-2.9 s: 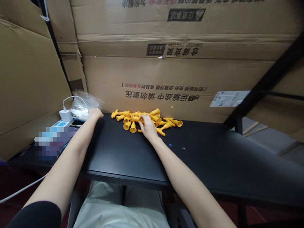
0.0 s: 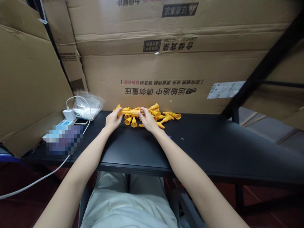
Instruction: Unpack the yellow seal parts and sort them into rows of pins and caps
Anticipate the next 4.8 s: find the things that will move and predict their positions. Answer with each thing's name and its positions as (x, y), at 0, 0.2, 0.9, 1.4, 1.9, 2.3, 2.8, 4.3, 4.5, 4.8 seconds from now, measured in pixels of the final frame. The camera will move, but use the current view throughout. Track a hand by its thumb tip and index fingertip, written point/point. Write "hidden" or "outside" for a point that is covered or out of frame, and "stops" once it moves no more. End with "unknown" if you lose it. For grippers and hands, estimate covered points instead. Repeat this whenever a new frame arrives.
yellow T-handled seal pin: (120, 110) (120, 110) (119, 110) (116, 111) (105, 114) (106, 116) (105, 111) stops
yellow bell-shaped seal cap: (135, 112) (135, 112) (135, 112) (137, 111) (143, 111) (142, 112) (142, 112) (188, 104) (185, 108) (182, 113)
left hand: (122, 115)/(122, 109) (122, 115)/(122, 109) (121, 115)/(121, 110) (119, 115)/(119, 112) (108, 118)/(110, 115) (107, 119)/(108, 115) (106, 122)/(108, 117) (113, 114)/(113, 110) (114, 115)/(115, 111) (114, 116)/(116, 112)
right hand: (137, 114)/(137, 109) (138, 113)/(137, 110) (137, 116)/(136, 111) (139, 115)/(138, 111) (146, 114)/(146, 109) (144, 115)/(144, 110) (143, 115)/(143, 111) (180, 104)/(187, 105) unknown

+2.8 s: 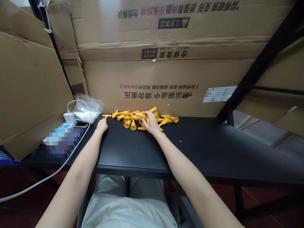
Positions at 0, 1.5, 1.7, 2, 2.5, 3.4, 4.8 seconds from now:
yellow bell-shaped seal cap: (141, 115) (184, 107) (182, 111) (179, 116) (176, 116) stops
left hand: (105, 125)/(107, 120) (112, 117)/(113, 113) (113, 119)/(115, 114) (114, 120)/(116, 115) (114, 120)/(117, 116) (127, 120)/(128, 110) (128, 123)/(129, 116)
right hand: (142, 119)/(142, 114) (177, 108)/(184, 109) unknown

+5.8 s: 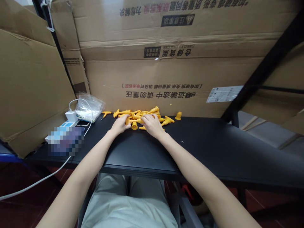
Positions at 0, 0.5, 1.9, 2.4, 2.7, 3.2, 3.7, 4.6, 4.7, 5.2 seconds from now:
yellow T-handled seal pin: (129, 119) (130, 120) (130, 121) (129, 122) (124, 119) (120, 117) (118, 114) (109, 114) (109, 113) (105, 108)
yellow bell-shaped seal cap: (140, 120) (140, 121) (141, 123) (144, 117) (162, 113) (185, 121) (179, 113) stops
left hand: (129, 124)/(130, 117) (130, 125)/(131, 117) (129, 125)/(131, 117) (129, 125)/(130, 121) (125, 122)/(126, 120) (122, 121)/(122, 118) (119, 118)/(119, 116) (111, 117)/(111, 113) (112, 116)/(110, 111) (108, 115)/(108, 110)
right hand: (142, 122)/(140, 120) (140, 123)/(140, 121) (140, 125)/(138, 123) (144, 121)/(141, 121) (161, 114)/(162, 112) (185, 124)/(187, 123) (181, 122)/(181, 120) (177, 119)/(176, 117) stops

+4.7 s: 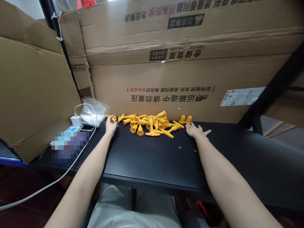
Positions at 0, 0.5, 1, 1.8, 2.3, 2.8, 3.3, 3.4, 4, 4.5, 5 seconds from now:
yellow T-handled seal pin: (113, 118) (109, 113) (112, 117) stops
yellow T-handled seal pin: hidden hidden hidden hidden hidden (127, 116) (133, 121) (133, 121) (132, 121) (131, 121) (118, 117)
yellow bell-shaped seal cap: hidden hidden hidden hidden hidden (143, 119) (145, 123) (145, 123) (144, 123) (144, 125) (153, 120)
left hand: (117, 121)/(114, 116) (112, 120)/(112, 114) (113, 123)/(115, 119) (123, 124)/(124, 119) (121, 118)/(122, 115) (128, 121)/(130, 117) (133, 125)/(135, 120) (133, 125)/(135, 120) (131, 125)/(132, 121) (130, 126)/(131, 122) (120, 123)/(121, 120)
right hand: (187, 124)/(186, 123) (186, 123)/(183, 122) (185, 124)/(182, 123) (184, 120)/(180, 119) (163, 118)/(159, 119) (146, 125)/(144, 116) (150, 125)/(145, 122) (148, 126)/(144, 122) (148, 124)/(143, 122) (143, 129)/(140, 122) (155, 123)/(152, 118)

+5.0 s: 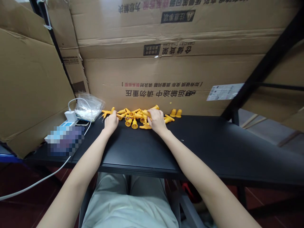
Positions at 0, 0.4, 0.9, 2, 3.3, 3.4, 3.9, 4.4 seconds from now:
yellow T-handled seal pin: (113, 111) (106, 109) (101, 107) (107, 105) (108, 110) (108, 110) (110, 112) (110, 112)
yellow bell-shaped seal cap: (147, 113) (170, 110) hidden (185, 113) stops
yellow T-handled seal pin: (113, 113) (113, 113) (113, 113) (113, 113) (113, 113) (113, 113) (115, 114) (117, 105)
yellow bell-shaped seal cap: hidden (123, 111) (123, 111) (123, 111) (123, 111) (123, 111) (125, 111) (128, 105)
left hand: (116, 117)/(117, 114) (107, 116)/(110, 109) (106, 114)/(106, 110) (108, 114)/(110, 112) (109, 117)/(111, 114) (110, 115)/(113, 113) (115, 115)/(116, 116) (117, 105)/(117, 106)
right hand: (149, 117)/(146, 111) (168, 112)/(170, 108) unknown

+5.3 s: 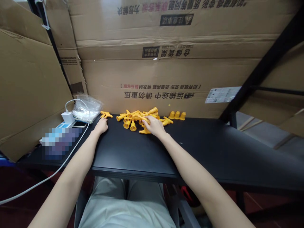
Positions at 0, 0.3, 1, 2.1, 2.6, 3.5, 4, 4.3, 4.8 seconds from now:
yellow T-handled seal pin: (130, 115) (130, 115) (130, 114) (129, 116) (128, 117) (128, 117) (128, 117) (128, 117) (125, 118)
left hand: (106, 123)/(110, 122) (108, 123)/(111, 119) (107, 120)/(109, 118) (129, 122)/(130, 115) (126, 121)/(127, 115) (126, 122)/(127, 116) (126, 122)/(126, 117) (127, 122)/(127, 117) (124, 122)/(124, 117)
right hand: (143, 120)/(143, 119) (142, 121)/(142, 119) (142, 121)/(141, 119) (139, 121)/(136, 119) (136, 123)/(135, 118) (138, 122)/(135, 117) (140, 120)/(136, 118) (141, 120)/(137, 118) (140, 122)/(134, 118)

